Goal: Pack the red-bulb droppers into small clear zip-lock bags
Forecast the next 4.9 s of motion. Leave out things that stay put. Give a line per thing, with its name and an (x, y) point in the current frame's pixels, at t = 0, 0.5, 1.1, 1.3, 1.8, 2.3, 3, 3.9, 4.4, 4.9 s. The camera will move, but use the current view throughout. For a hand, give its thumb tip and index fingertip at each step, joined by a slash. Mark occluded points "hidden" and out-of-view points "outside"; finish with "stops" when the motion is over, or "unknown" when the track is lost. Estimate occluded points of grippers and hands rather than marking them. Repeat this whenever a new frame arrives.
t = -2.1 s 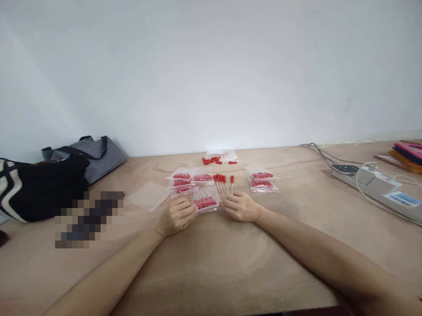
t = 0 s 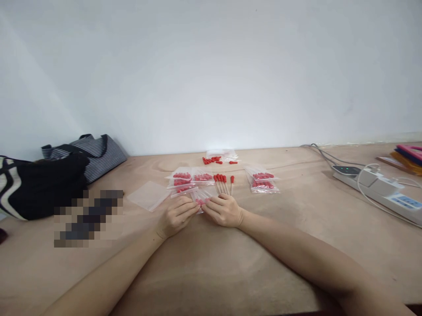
clear zip-lock bag of red droppers: (201, 198) (201, 200) (202, 200) (202, 200) (200, 200) (202, 201) (205, 200) (256, 177) (255, 174) (255, 174)
small clear zip-lock bag: (150, 195) (150, 195) (150, 195) (150, 195) (150, 195) (150, 195) (150, 195) (145, 205) (199, 211) (200, 210)
left hand: (196, 210)/(204, 210) (194, 210)/(200, 211) (197, 213)/(201, 214) (197, 212)/(201, 214) (197, 211)/(202, 213) (197, 213)/(202, 215) (196, 221)/(199, 206) (165, 216)/(155, 209) (222, 229)/(215, 213) (214, 224)/(215, 204)
right hand: (205, 210)/(205, 210) (218, 206)/(220, 207) (220, 207)/(217, 205) (219, 207)/(218, 206) (207, 211)/(208, 211) (214, 209)/(215, 210) (220, 201)/(213, 200) (259, 182)/(258, 175) (229, 214)/(226, 211) (228, 218)/(222, 212)

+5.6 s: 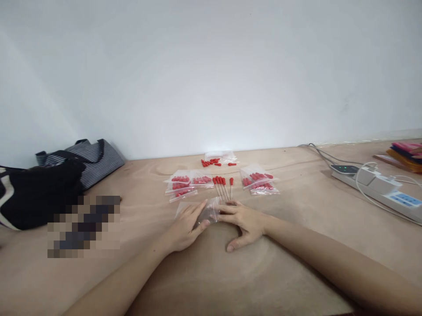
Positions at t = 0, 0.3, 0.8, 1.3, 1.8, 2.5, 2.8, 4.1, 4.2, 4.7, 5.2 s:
small clear zip-lock bag: (200, 212) (202, 212) (201, 211) (201, 211) (201, 211) (209, 213) stops
red-bulb dropper: (231, 187) (231, 187) (232, 187) (235, 198) (228, 203) (214, 217) stops
red-bulb dropper: (225, 187) (225, 187) (225, 187) (225, 187) (225, 187) (225, 187) (225, 187) (239, 197) (239, 198) (239, 198) (223, 214)
right hand: (230, 255)/(210, 219) (230, 246)/(215, 225) (234, 186)/(235, 188) (243, 191)/(246, 194) (234, 205)/(231, 206) (225, 214)/(227, 210) (233, 186)/(231, 185) (249, 180)/(248, 186) (249, 180)/(247, 186) (247, 183)/(246, 188) (231, 216)/(230, 209)

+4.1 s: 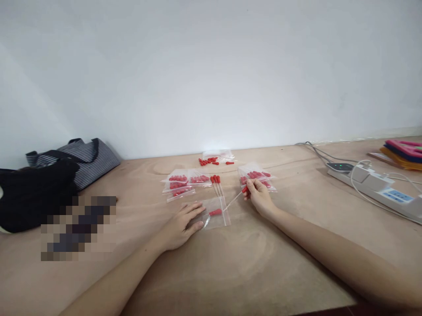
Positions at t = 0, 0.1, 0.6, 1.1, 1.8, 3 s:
red-bulb dropper: (237, 196) (237, 197) (237, 197) (221, 214) (211, 218) (211, 218)
red-bulb dropper: (220, 185) (220, 185) (220, 185) (220, 185) (220, 185) (224, 199)
right hand: (246, 179)/(246, 185) (247, 179)/(245, 185) (245, 182)/(244, 187) (229, 215)/(228, 208) (223, 176)/(223, 178) (234, 187)/(238, 192)

